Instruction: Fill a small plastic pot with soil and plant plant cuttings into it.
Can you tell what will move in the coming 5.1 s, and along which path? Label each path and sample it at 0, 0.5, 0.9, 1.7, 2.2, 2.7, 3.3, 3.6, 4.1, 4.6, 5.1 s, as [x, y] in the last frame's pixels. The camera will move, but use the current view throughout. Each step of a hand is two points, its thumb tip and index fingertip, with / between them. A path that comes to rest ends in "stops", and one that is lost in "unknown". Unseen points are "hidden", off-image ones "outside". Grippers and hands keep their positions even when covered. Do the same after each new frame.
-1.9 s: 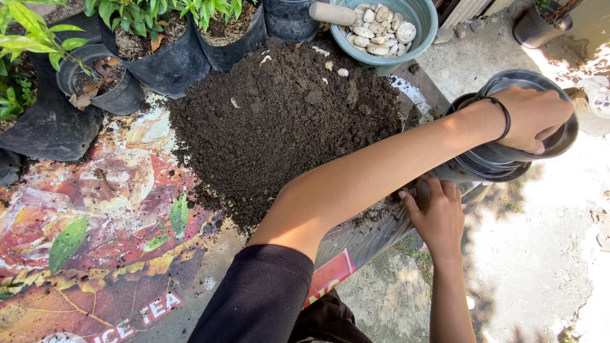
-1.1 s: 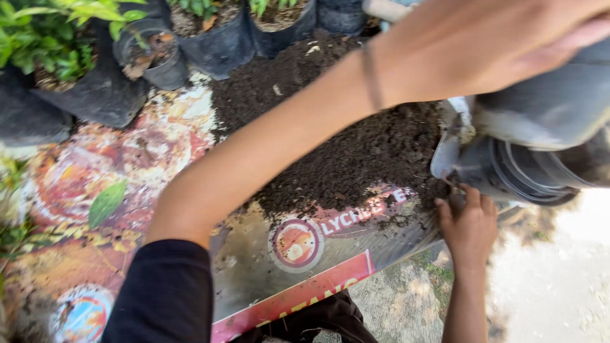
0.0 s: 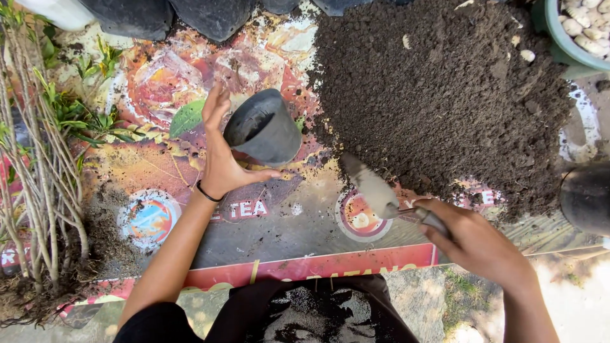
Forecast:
small dark plastic pot: [264, 129] [254, 122] [224, 127] [228, 137] [262, 152] [277, 162] [321, 165] [317, 167] [318, 166] [318, 172] [322, 176]
metal garden trowel with wooden handle: [391, 207] [338, 164] [302, 165] [301, 171] [395, 172] [418, 171] [354, 172] [315, 148] [301, 151] [309, 163] [316, 164]
left hand: [284, 176]/[235, 103] [257, 156]/[243, 150] [242, 165]/[217, 141] [251, 175]/[176, 107] [279, 194]/[228, 112] [288, 201]/[256, 127] [328, 208]/[307, 127] [328, 205]/[300, 130] [325, 202]/[296, 131] [321, 209]/[300, 139] [322, 211]/[303, 141]
right hand: [419, 227]/[412, 203] [390, 188]/[393, 190] [358, 175]/[353, 174] [383, 214]/[369, 196] [426, 213]/[416, 183] [453, 203]/[446, 172] [453, 187]/[433, 157] [400, 171]/[381, 150] [386, 174]/[358, 138] [328, 158]/[336, 154] [362, 146]/[365, 149]

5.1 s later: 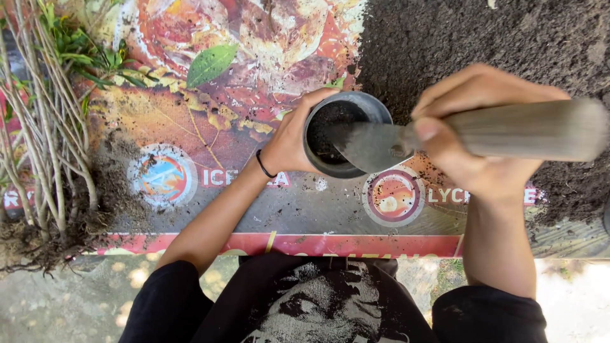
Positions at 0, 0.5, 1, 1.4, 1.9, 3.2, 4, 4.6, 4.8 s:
small dark plastic pot: [346, 134] [346, 139] [349, 136] [336, 124] [338, 123] [338, 123] [340, 125] [298, 85] [241, 51]
metal garden trowel with wooden handle: [400, 143] [380, 135] [398, 139] [375, 138] [386, 133] [378, 137] [377, 133] [478, 179] [386, 173]
left hand: [340, 174]/[330, 89] [345, 171]/[336, 96] [343, 170]/[334, 94] [339, 170]/[326, 84] [335, 168]/[323, 79] [338, 165]/[324, 80] [337, 165]/[320, 79] [315, 139]/[273, 53] [281, 101]/[196, 33]
right hand: [428, 111]/[429, 114] [380, 102]/[393, 110] [424, 88]/[426, 97] [382, 100]/[392, 111] [397, 106]/[409, 111] [380, 115]/[394, 118] [382, 116]/[395, 121] [581, 207]/[550, 193] [452, 196]/[442, 177]

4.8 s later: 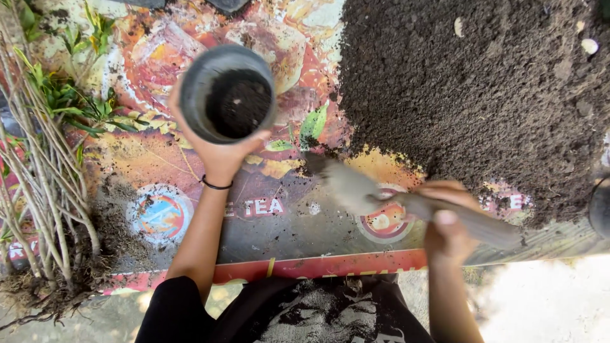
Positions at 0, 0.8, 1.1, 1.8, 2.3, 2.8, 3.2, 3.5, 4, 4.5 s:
small dark plastic pot: [229, 95] [261, 118] [277, 121] [335, 155] [342, 161] [340, 157] [337, 157] [299, 125] [250, 106] [263, 110]
metal garden trowel with wooden handle: [376, 197] [354, 211] [399, 175] [495, 194] [394, 172] [378, 166] [408, 174] [485, 192] [372, 190] [393, 160]
left hand: [270, 137]/[186, 84] [292, 148]/[216, 93] [302, 153]/[236, 92] [341, 190]/[310, 117] [346, 198]/[318, 125] [346, 196]/[316, 122] [342, 194]/[311, 121] [321, 170]/[264, 98] [282, 139]/[215, 98] [290, 147]/[225, 99]
right hand: [441, 217]/[431, 197] [381, 243]/[382, 224] [423, 207]/[432, 192] [573, 258]/[573, 220] [408, 176]/[408, 163] [391, 175]/[392, 160] [442, 179]/[445, 159] [596, 231]/[573, 204] [401, 223]/[402, 208] [418, 191]/[425, 176]

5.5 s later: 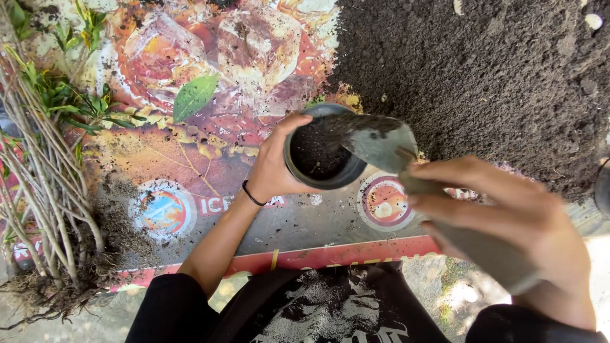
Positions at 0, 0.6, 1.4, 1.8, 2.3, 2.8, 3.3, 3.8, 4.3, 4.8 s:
metal garden trowel with wooden handle: [404, 156] [410, 150] [434, 158] [404, 184] [421, 200] [440, 220] [429, 180] [406, 181] [413, 196] [420, 205]
left hand: [329, 185]/[305, 118] [327, 182]/[302, 118] [326, 177]/[282, 98] [326, 178]/[299, 115] [325, 177]/[297, 115] [322, 180]/[294, 114] [324, 181]/[296, 114] [323, 178]/[297, 113] [325, 180]/[301, 117] [324, 181]/[297, 114]
right hand: [428, 224]/[422, 198] [465, 208]/[468, 162] [462, 227]/[453, 188] [413, 210]/[416, 180] [423, 224]/[431, 198] [445, 239]/[450, 215] [476, 230]/[462, 232] [458, 204]/[440, 216] [463, 219]/[459, 237] [470, 228]/[459, 244]

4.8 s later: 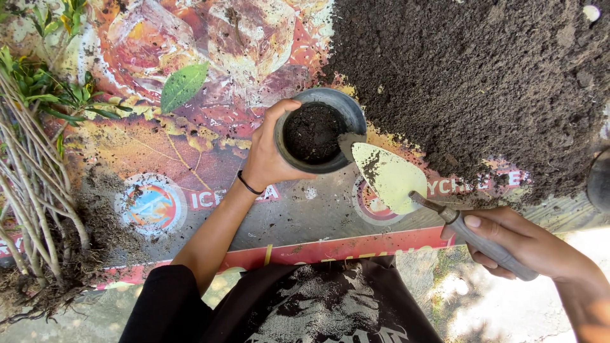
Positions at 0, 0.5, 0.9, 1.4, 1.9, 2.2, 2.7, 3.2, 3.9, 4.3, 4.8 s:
small dark plastic pot: [319, 131] [316, 130] [317, 130] [257, 90] [298, 116] [308, 128] [324, 137] stops
metal garden trowel with wooden handle: [417, 197] [486, 169] [432, 171] [388, 218] [403, 165] [421, 176] [432, 139] [373, 141] [373, 148] [385, 130] [356, 138]
left hand: [320, 173]/[294, 104] [319, 170]/[289, 100] [319, 172]/[291, 101] [289, 132]/[217, 76] [314, 151]/[262, 88] [317, 169]/[278, 97] [326, 177]/[295, 106] [322, 181]/[296, 108] stops
right hand: [467, 220]/[454, 236] [479, 212]/[495, 196] [436, 200]/[452, 181] [425, 243]/[403, 255] [424, 188]/[401, 198] [450, 215]/[424, 217] [435, 199]/[440, 188] [453, 172]/[412, 146] [454, 169]/[414, 150] [462, 161]/[425, 142] [437, 153]/[400, 139]

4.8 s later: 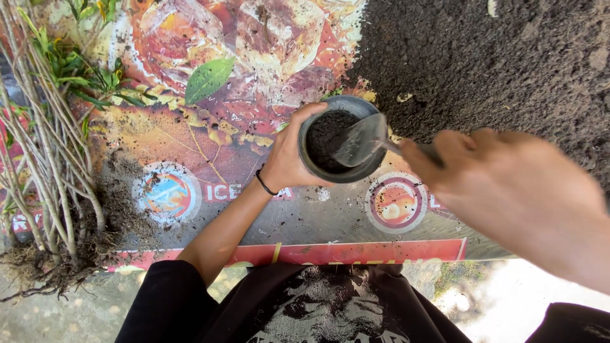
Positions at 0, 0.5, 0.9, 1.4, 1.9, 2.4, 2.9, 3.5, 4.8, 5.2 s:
metal garden trowel with wooden handle: [379, 141] [389, 127] [406, 137] [377, 130] [377, 127] [389, 135] [383, 146] [388, 142] [378, 143] [380, 138]
right hand: [462, 163]/[425, 146] [474, 171]/[432, 142] [490, 181]/[448, 156] [469, 156]/[416, 128] [451, 156]/[411, 130] [483, 163]/[429, 141] [478, 170]/[424, 148] [465, 162]/[468, 152] [468, 163]/[419, 143] [490, 159]/[423, 139]

